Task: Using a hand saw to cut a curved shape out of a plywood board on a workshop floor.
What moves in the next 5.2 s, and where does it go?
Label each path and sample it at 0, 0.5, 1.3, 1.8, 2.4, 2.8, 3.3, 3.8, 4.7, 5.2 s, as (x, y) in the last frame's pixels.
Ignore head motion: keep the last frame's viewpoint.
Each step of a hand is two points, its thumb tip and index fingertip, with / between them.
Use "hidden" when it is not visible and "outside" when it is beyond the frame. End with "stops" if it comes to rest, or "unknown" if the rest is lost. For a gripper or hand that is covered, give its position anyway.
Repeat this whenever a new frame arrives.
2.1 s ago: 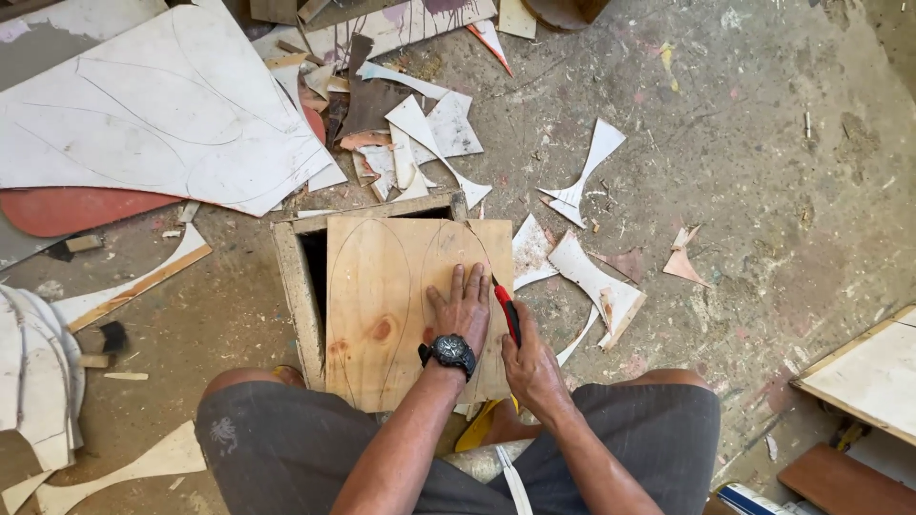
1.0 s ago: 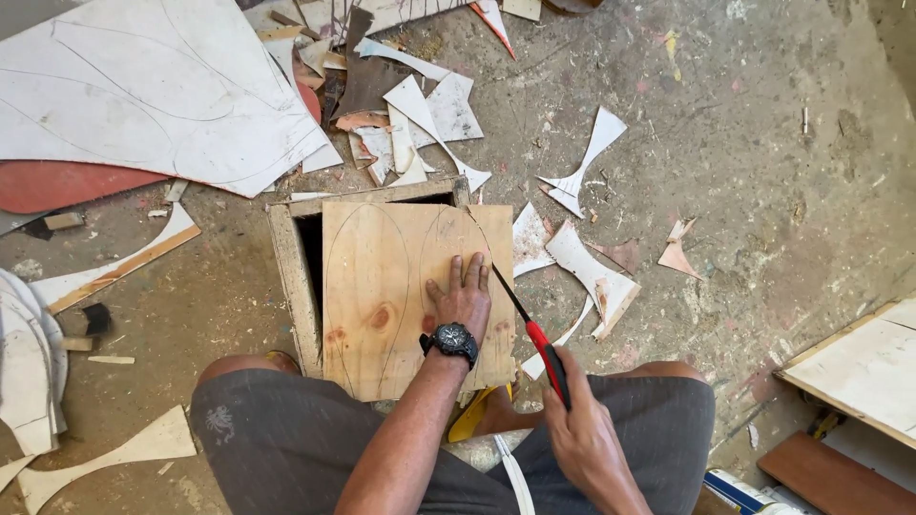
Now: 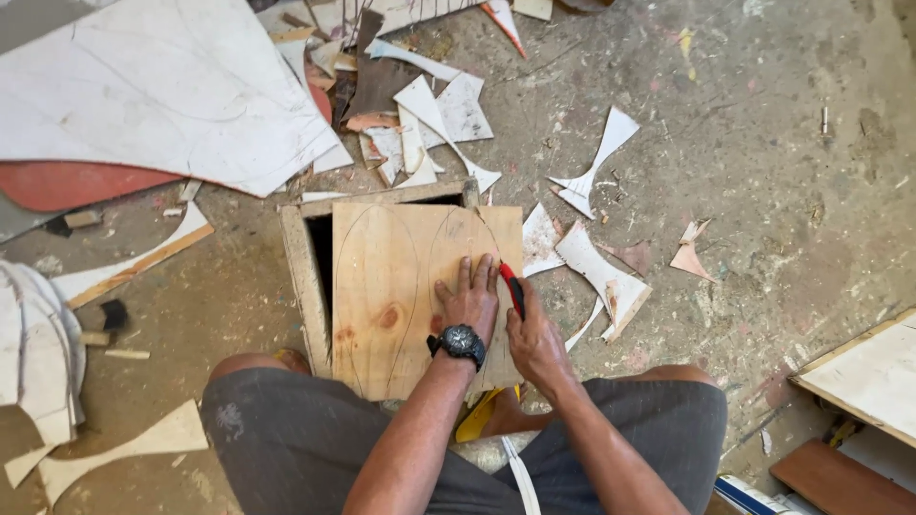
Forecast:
red and black handled hand saw: (508, 276) (552, 355) (512, 283) (521, 294) (518, 297) (520, 296) (515, 293) (509, 275) (513, 287) (548, 334)
left hand: (471, 302)/(493, 269) (469, 335)/(493, 265) (471, 309)/(498, 265) (478, 298)/(496, 267) (478, 299)/(496, 269) (469, 329)/(492, 265) (473, 321)/(494, 270) (476, 308)/(494, 270) stops
right hand: (508, 312)/(515, 279) (563, 417)/(572, 370) (514, 327)/(524, 291) (523, 337)/(530, 299) (523, 342)/(529, 297) (527, 345)/(535, 299) (512, 332)/(520, 296) (512, 313)/(518, 276) (515, 326)/(527, 290) (563, 393)/(569, 345)

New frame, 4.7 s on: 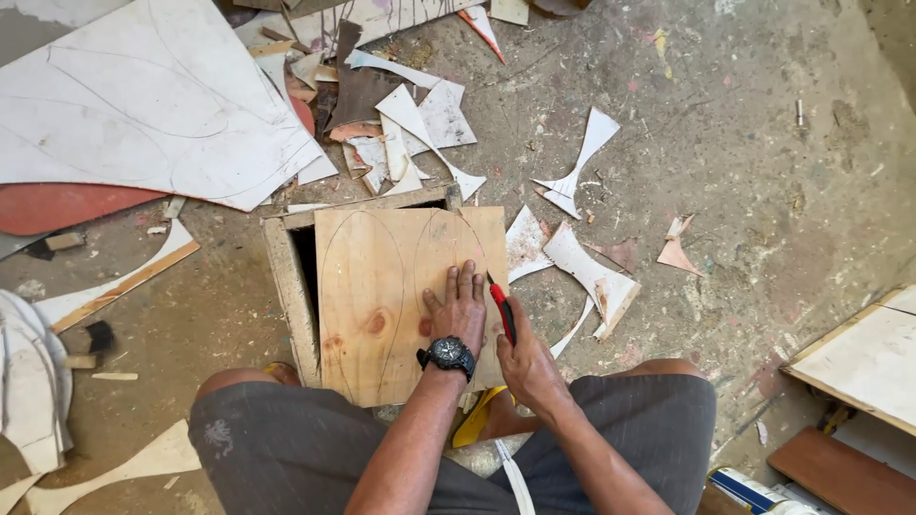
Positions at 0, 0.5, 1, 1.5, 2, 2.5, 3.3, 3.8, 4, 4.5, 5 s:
red and black handled hand saw: (498, 295) (533, 340) (497, 290) (489, 279) (518, 336) (493, 292) (497, 291) (497, 287) (497, 289) (541, 361) (499, 295)
left hand: (467, 314)/(478, 275) (466, 320)/(481, 276) (470, 330)/(479, 280) (459, 317)/(472, 275) (463, 305)/(469, 268) (469, 332)/(472, 273) (463, 307)/(479, 277) (467, 303)/(479, 275) (476, 303)/(479, 272) (463, 314)/(479, 272) (462, 300)/(479, 272)
right hand: (502, 334)/(513, 297) (549, 399)/(555, 351) (497, 332)/(504, 292) (493, 318)/(497, 276) (530, 396)/(536, 346) (493, 329)/(500, 292) (501, 331)/(507, 293) (501, 324)/(506, 287) (504, 333)/(509, 295) (555, 420)/(565, 371) (504, 335)/(508, 295)

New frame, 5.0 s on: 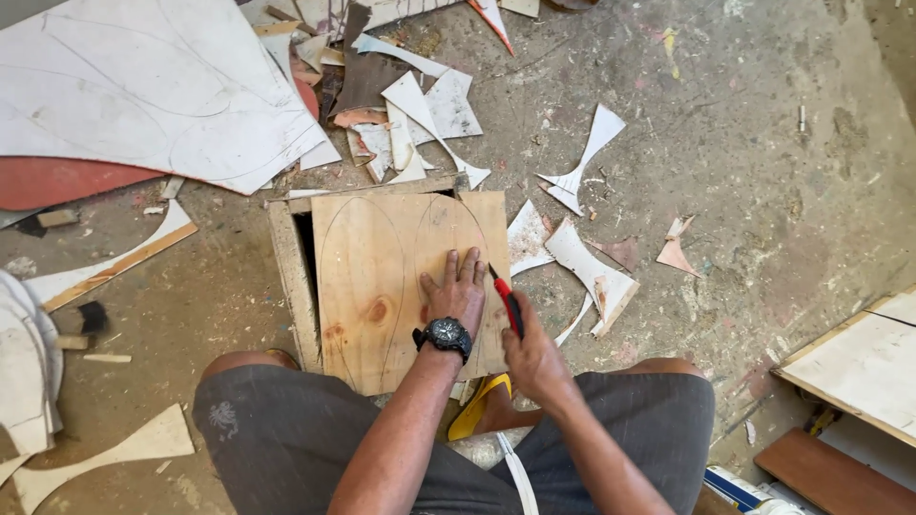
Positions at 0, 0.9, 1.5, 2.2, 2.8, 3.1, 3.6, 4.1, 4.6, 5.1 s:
red and black handled hand saw: (502, 289) (528, 335) (503, 298) (507, 293) (534, 346) (507, 293) (501, 289) (498, 282) (510, 299) (521, 295)
left hand: (463, 293)/(480, 266) (465, 318)/(484, 270) (465, 299)/(483, 270) (469, 300)/(484, 271) stops
right hand: (506, 329)/(510, 290) (538, 392)/(546, 346) (499, 343)/(507, 300) (512, 337)/(516, 297) (550, 407)/(555, 360) (512, 330)/(518, 290) (502, 331)/(509, 292) (497, 318)/(504, 283) (515, 340)/(524, 302) (527, 347)/(536, 301)

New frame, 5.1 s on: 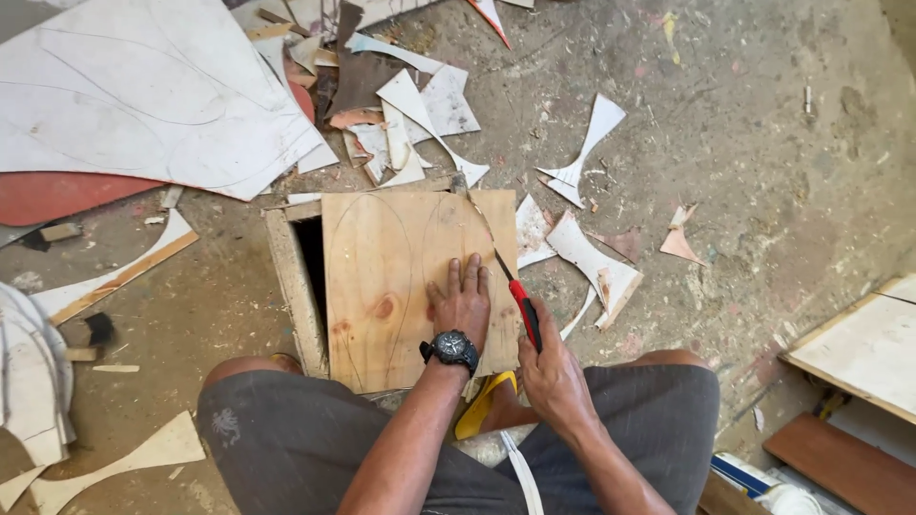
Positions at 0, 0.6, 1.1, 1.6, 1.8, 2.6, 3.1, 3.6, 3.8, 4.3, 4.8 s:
red and black handled hand saw: (518, 292) (507, 292) (503, 282) (502, 281) (499, 274) (499, 283) (502, 282) (531, 337) (503, 291) (502, 283) (501, 281)
left hand: (472, 301)/(480, 268) (472, 332)/(479, 274) (467, 301)/(479, 267) (471, 296)/(483, 267) (469, 297)/(481, 269) (465, 301)/(481, 271) (468, 302)/(480, 269) (467, 302)/(481, 266) (468, 303)/(481, 269) (467, 302)/(482, 269) (472, 297)/(486, 269)
right hand: (526, 344)/(534, 298) (508, 335)/(515, 297) (506, 322)/(513, 286) (503, 322)/(512, 284) (503, 309)/(510, 276) (500, 322)/(508, 284) (506, 321)/(511, 284) (538, 392)/(550, 344) (504, 327)/(512, 291) stops

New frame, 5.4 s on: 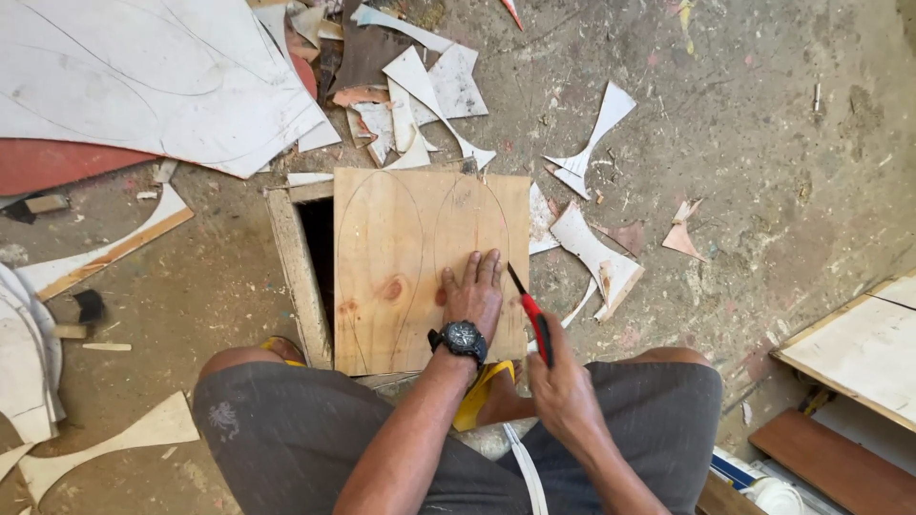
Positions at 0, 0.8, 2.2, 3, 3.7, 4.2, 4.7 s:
red and black handled hand saw: (531, 308) (514, 267) (517, 278) (546, 340) (519, 280) (518, 280) (543, 329)
right hand: (535, 354)/(545, 309) (517, 306)/(524, 269) (518, 317)/(526, 281) (554, 401)/(565, 355) (519, 324)/(526, 284) (519, 324)/(527, 284) (546, 388)/(560, 342)

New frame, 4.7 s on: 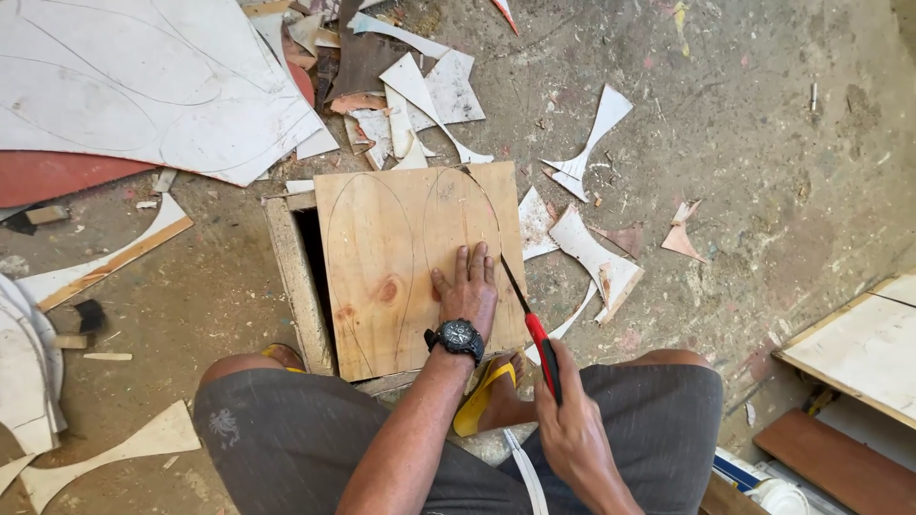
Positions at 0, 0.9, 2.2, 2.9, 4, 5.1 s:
red and black handled hand saw: (537, 328) (514, 282) (521, 294) (512, 285) (519, 331) (516, 287)
left hand: (476, 294)/(489, 258) (471, 289)/(488, 261) (483, 290)/(489, 260) (469, 293)/(487, 262) (475, 292)/(490, 255) (472, 318)/(483, 260)
right hand: (540, 387)/(554, 341) (513, 330)/(520, 289) (524, 329)/(525, 288) (507, 311)/(511, 276) (518, 362)/(522, 319) (515, 318)/(517, 281)

